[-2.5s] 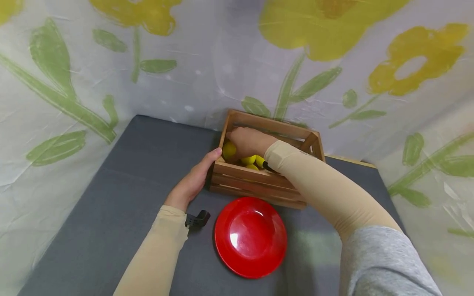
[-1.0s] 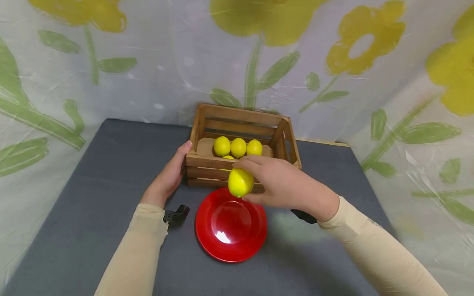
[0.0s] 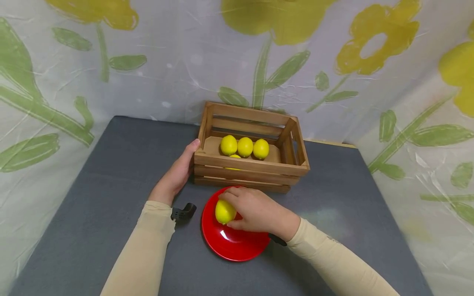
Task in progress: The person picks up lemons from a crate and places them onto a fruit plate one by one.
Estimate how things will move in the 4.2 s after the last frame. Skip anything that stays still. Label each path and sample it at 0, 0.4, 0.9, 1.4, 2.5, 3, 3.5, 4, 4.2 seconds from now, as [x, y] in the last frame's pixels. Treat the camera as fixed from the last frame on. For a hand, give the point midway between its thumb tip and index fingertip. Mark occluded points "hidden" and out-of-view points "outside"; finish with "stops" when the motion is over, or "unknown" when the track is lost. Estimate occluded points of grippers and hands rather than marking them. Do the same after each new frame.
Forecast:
yellow lemon: [235, 159] [235, 159] [235, 159] [235, 159] [235, 159] [233, 158] [233, 154] [233, 150] [242, 147]
right hand: [221, 212] [219, 213] [224, 200] [233, 158] [229, 155] [225, 163] [226, 162] [227, 151] [233, 150]

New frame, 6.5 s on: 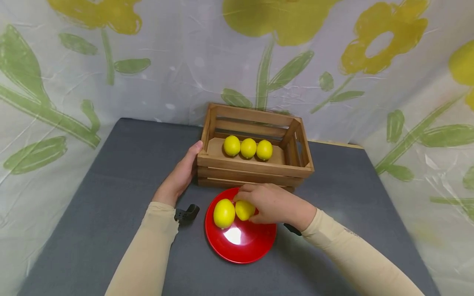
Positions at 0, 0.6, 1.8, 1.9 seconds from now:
right hand: [238, 212] [237, 211] [244, 143] [244, 137]

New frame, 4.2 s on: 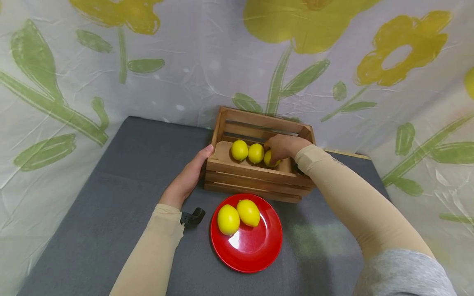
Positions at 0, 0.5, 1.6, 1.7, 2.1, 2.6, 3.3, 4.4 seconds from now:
yellow lemon: [272, 158] [272, 158] [286, 156] [288, 160] [288, 189] [277, 212] [271, 220] [269, 219]
right hand: [263, 158] [262, 158] [278, 160] [279, 164] [281, 193] [269, 217] [264, 223] [262, 211]

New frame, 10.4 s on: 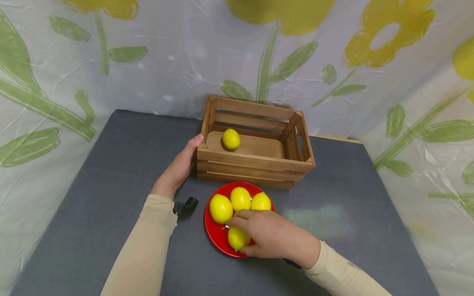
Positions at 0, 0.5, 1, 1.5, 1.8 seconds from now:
right hand: [231, 237] [229, 239] [234, 222] [239, 156] [234, 131]

